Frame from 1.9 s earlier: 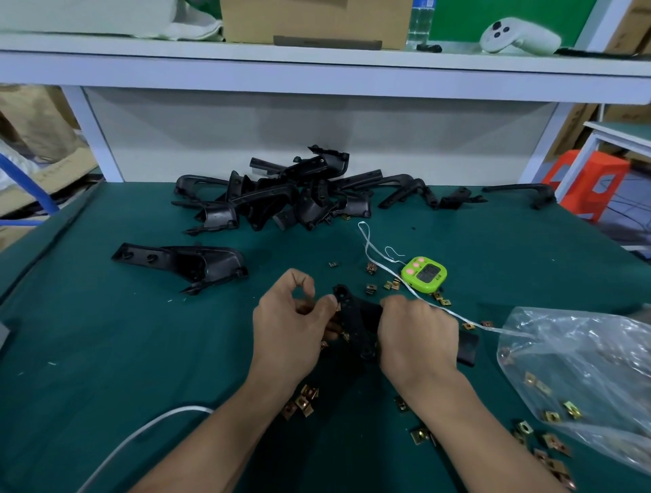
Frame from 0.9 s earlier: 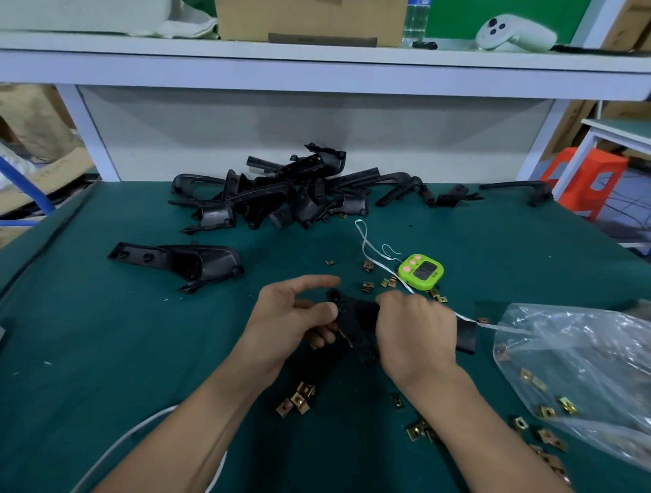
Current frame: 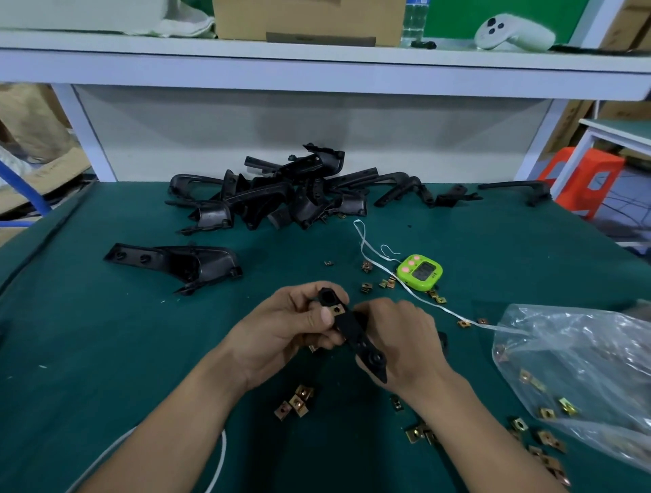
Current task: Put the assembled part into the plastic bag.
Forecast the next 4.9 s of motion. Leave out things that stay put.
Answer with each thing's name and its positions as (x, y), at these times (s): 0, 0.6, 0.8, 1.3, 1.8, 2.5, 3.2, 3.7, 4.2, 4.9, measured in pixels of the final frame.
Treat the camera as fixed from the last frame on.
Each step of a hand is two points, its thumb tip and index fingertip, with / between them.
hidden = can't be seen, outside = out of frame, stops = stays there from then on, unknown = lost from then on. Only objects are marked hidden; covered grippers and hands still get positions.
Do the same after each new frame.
black plastic bracket: (356, 333) (377, 312) (444, 286) (447, 282) (405, 270) (382, 298) (378, 302) (372, 303) (371, 303) (359, 283)
brass metal clip: (338, 309) (361, 292) (432, 258) (442, 250) (411, 263) (368, 281) (364, 284) (361, 284) (358, 284) (335, 280)
brass metal clip: hidden hidden hidden (336, 329) (348, 312) (356, 315) (358, 320) (356, 317) (366, 319) hidden
left hand: (345, 315)/(347, 305) (353, 316)/(348, 282) (326, 299)/(328, 282) (333, 312)/(341, 301) (342, 316)/(351, 303) (350, 304)/(355, 326) (351, 306)/(351, 332) (348, 299)/(358, 325) (360, 302)/(367, 334) (343, 313)/(347, 316)
right hand: (362, 340)/(362, 332) (394, 323)/(395, 309) (458, 304)/(465, 303) (460, 303)/(460, 298) (356, 307)/(366, 306) (394, 310)/(402, 300) (389, 314)/(394, 302) (394, 313)/(394, 309) (393, 315)/(392, 309) (357, 299)/(381, 304)

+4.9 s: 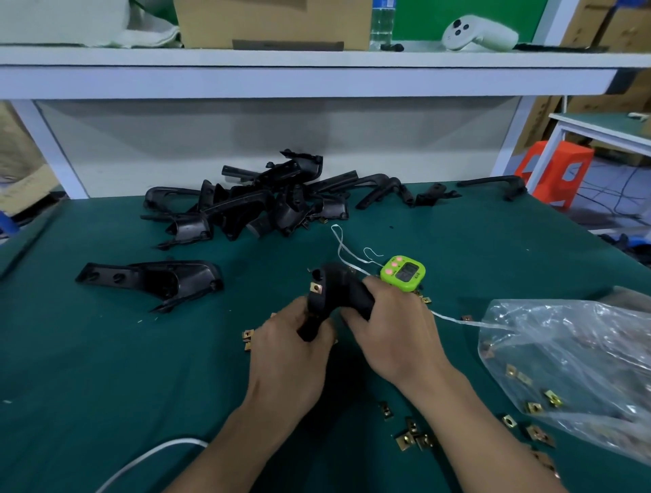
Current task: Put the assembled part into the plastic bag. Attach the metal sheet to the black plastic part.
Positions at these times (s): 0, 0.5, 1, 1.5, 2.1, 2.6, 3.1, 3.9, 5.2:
black plastic bracket: (341, 290) (337, 295) (348, 302) (351, 304) (506, 278) outside hidden hidden hidden
brass metal clip: (316, 288) (311, 299) (325, 287) (322, 300) hidden hidden hidden hidden hidden
left hand: (326, 321)/(330, 324) (326, 310)/(322, 322) (329, 318)/(307, 348) (342, 316)/(337, 305) (461, 223)/(453, 260) outside outside (314, 285)/(300, 253) (273, 254)/(279, 234)
right hand: (340, 306)/(364, 309) (338, 311)/(359, 320) (349, 323)/(354, 330) (349, 334)/(355, 338) (542, 337)/(524, 319) outside outside (406, 237)/(397, 210) (384, 231)/(371, 238)

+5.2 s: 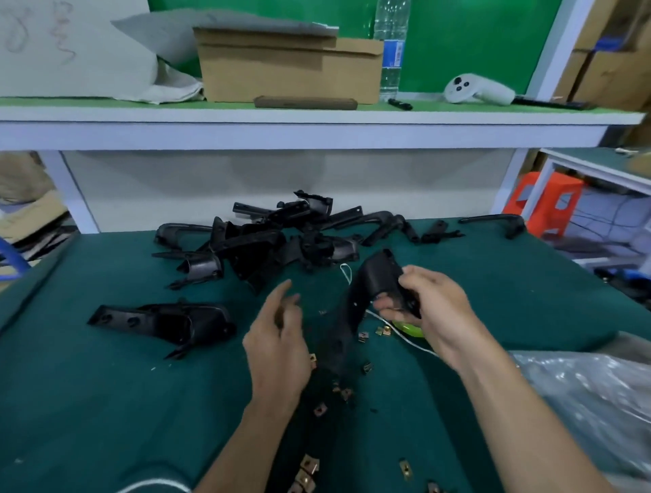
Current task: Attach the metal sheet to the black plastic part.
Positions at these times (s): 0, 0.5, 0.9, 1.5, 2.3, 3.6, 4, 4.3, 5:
black plastic bracket: (368, 290) (349, 337) (392, 330) (381, 337) (379, 355) (347, 380) (359, 370) (404, 346) (375, 361)
brass metal clip: hidden hidden hidden hidden (337, 367) (343, 377) (351, 351) (403, 323) (373, 336)
brass metal clip: hidden (406, 470) (406, 470) (406, 470) (406, 470) (406, 470) (406, 470) (406, 470) (358, 407)
left hand: (291, 304)/(297, 283) (339, 301)/(340, 298) (335, 355)/(338, 350) (331, 387)/(342, 370) (332, 367)/(343, 357) (334, 358)/(328, 404) (339, 362)/(352, 375) (408, 463)/(403, 434) (334, 371)/(339, 374)
right hand: (399, 282)/(387, 288) (384, 345)/(392, 327) (400, 358)/(399, 353) (383, 359)/(380, 357) (390, 380)/(382, 382) (371, 392)/(362, 399) (390, 385)/(380, 389) (428, 368)/(426, 368) (396, 386)/(392, 383)

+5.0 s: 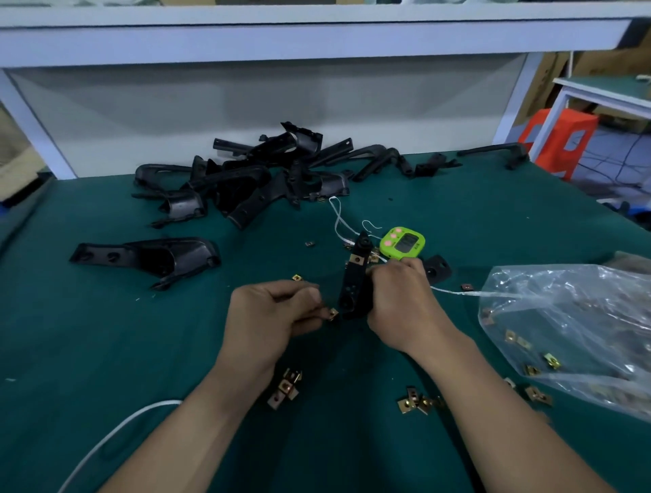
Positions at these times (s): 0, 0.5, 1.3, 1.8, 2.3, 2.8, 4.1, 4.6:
black plastic bracket: (358, 283) (348, 287) (346, 291) (344, 293) (342, 298) (335, 298) (410, 280) outside
brass metal clip: (356, 259) (347, 267) (340, 274) (337, 275) (335, 283) (331, 282) (378, 233) hidden
brass metal clip: (340, 325) (311, 293) (328, 310) hidden hidden hidden (345, 253) hidden
left hand: (314, 290)/(319, 292) (307, 300)/(311, 278) (326, 308)/(333, 293) (334, 310)/(336, 282) (325, 316)/(327, 292) (316, 303)/(313, 290) (359, 259)/(363, 245) outside
right hand: (380, 306)/(375, 301) (374, 309)/(369, 308) (376, 302)/(367, 306) (377, 305)/(363, 307) (376, 304)/(361, 308) (363, 314)/(359, 313) (453, 311)/(441, 272) outside

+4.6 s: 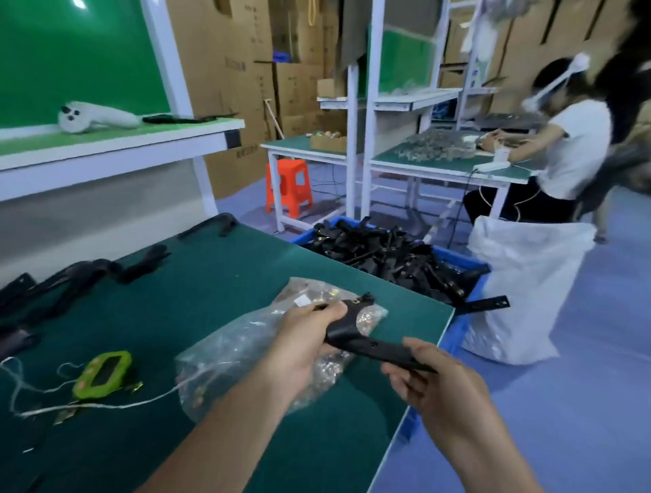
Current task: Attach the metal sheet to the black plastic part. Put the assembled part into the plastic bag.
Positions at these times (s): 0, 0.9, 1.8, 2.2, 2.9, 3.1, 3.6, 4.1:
left hand: (343, 310)/(346, 312) (269, 307)/(291, 296) outside outside outside outside outside outside
right hand: (413, 349)/(400, 348) (284, 307)/(278, 311) outside outside outside outside outside outside

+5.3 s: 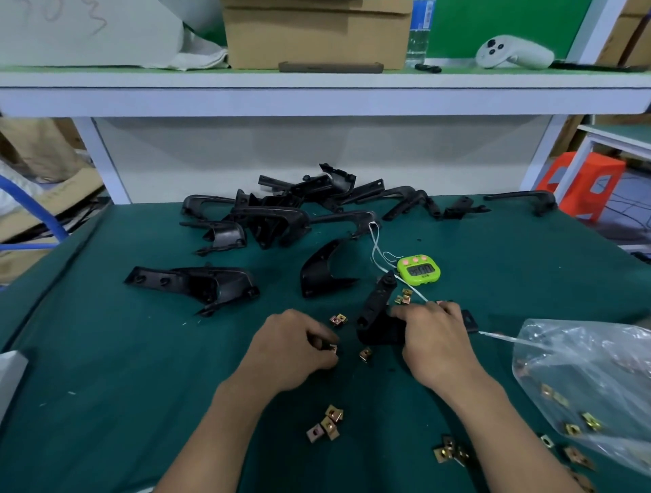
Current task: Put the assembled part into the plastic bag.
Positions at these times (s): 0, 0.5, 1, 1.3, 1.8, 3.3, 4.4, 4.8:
black plastic bracket: (381, 317) (384, 314) (384, 315) (383, 314) (383, 315) (410, 319) (416, 317) (406, 322)
brass metal clip: hidden hidden hidden hidden hidden (418, 410) (379, 351) (382, 345)
left hand: (337, 357)/(341, 341) (346, 346)/(351, 340) (337, 411)/(333, 395) (338, 368)/(352, 369) (344, 392)/(352, 388) (418, 418)/(428, 414) (379, 360)/(378, 349) (378, 352)/(391, 337)
right hand: (420, 337)/(383, 305) (417, 336)/(386, 303) (418, 337)/(388, 303) (415, 339)/(387, 305) (417, 340)/(386, 307) (444, 350)/(418, 313) (430, 348)/(402, 325) (388, 355)/(392, 348)

